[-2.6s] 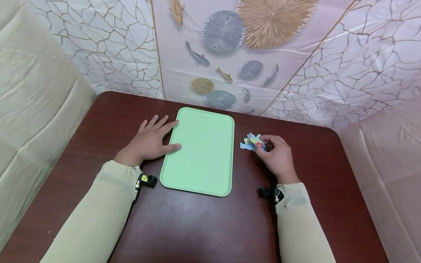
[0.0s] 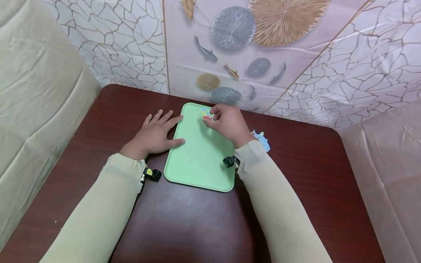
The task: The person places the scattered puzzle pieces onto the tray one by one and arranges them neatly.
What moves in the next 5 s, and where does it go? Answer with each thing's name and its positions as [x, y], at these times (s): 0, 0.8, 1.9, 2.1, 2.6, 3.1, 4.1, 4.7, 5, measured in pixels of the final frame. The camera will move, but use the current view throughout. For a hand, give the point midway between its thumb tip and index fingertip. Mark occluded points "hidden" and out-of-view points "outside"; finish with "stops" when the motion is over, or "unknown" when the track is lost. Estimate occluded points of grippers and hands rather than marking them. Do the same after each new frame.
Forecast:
red, yellow and blue puzzle piece: [206, 114] [193, 114] [189, 117] stops
right hand: [211, 119] [198, 119] [195, 121] [195, 122] [195, 121] [196, 121] [212, 121] [228, 128] [236, 130]

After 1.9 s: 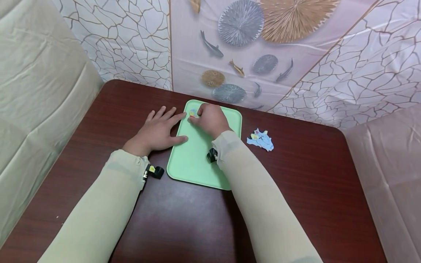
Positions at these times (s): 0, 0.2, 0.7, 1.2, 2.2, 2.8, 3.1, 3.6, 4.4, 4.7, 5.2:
right hand: [198, 119] [198, 119] [198, 119] [199, 119] [216, 119] [232, 126] [240, 128] [254, 132] [272, 136] [271, 138] [269, 140]

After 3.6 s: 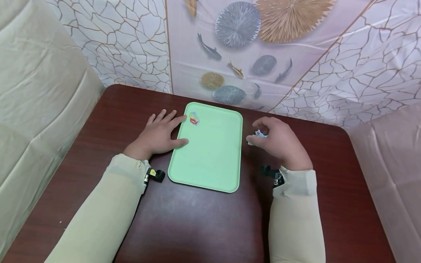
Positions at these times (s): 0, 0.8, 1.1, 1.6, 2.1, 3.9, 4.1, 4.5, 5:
small light blue puzzle piece: hidden [265, 136] [265, 136] [266, 137] [266, 136] [259, 133] [256, 132] [251, 130] [241, 126]
right hand: [254, 133] [273, 137] [272, 139] [270, 141] [271, 141] [264, 135] [261, 134] [256, 133] [247, 128]

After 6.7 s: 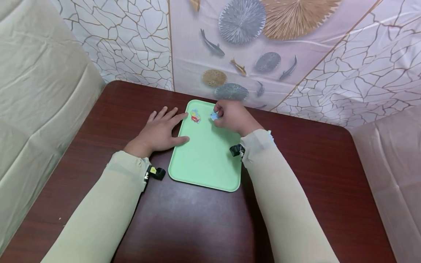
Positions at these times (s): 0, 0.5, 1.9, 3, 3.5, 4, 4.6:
right hand: [221, 118] [216, 117] [218, 114] [238, 117] [251, 122] [262, 124] [269, 130]

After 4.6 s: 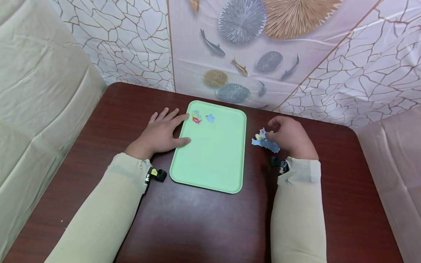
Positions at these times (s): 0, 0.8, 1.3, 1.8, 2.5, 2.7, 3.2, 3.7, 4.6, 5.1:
blue puzzle piece with pink tip: [265, 134] [265, 134] [264, 133] [265, 132] [267, 122] [264, 120] [253, 117] [244, 114] [230, 114] [224, 114]
right hand: [271, 131] [270, 135] [270, 136] [270, 135] [271, 126] [269, 125] [258, 121] [249, 118] [234, 116] [228, 117]

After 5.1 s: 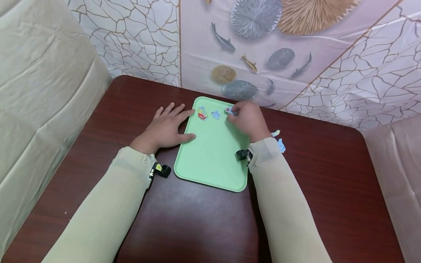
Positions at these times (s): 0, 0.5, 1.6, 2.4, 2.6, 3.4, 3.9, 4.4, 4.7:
right hand: [234, 115] [231, 117] [233, 116] [243, 115] [249, 115] [268, 120] [279, 125] [282, 142] [281, 144]

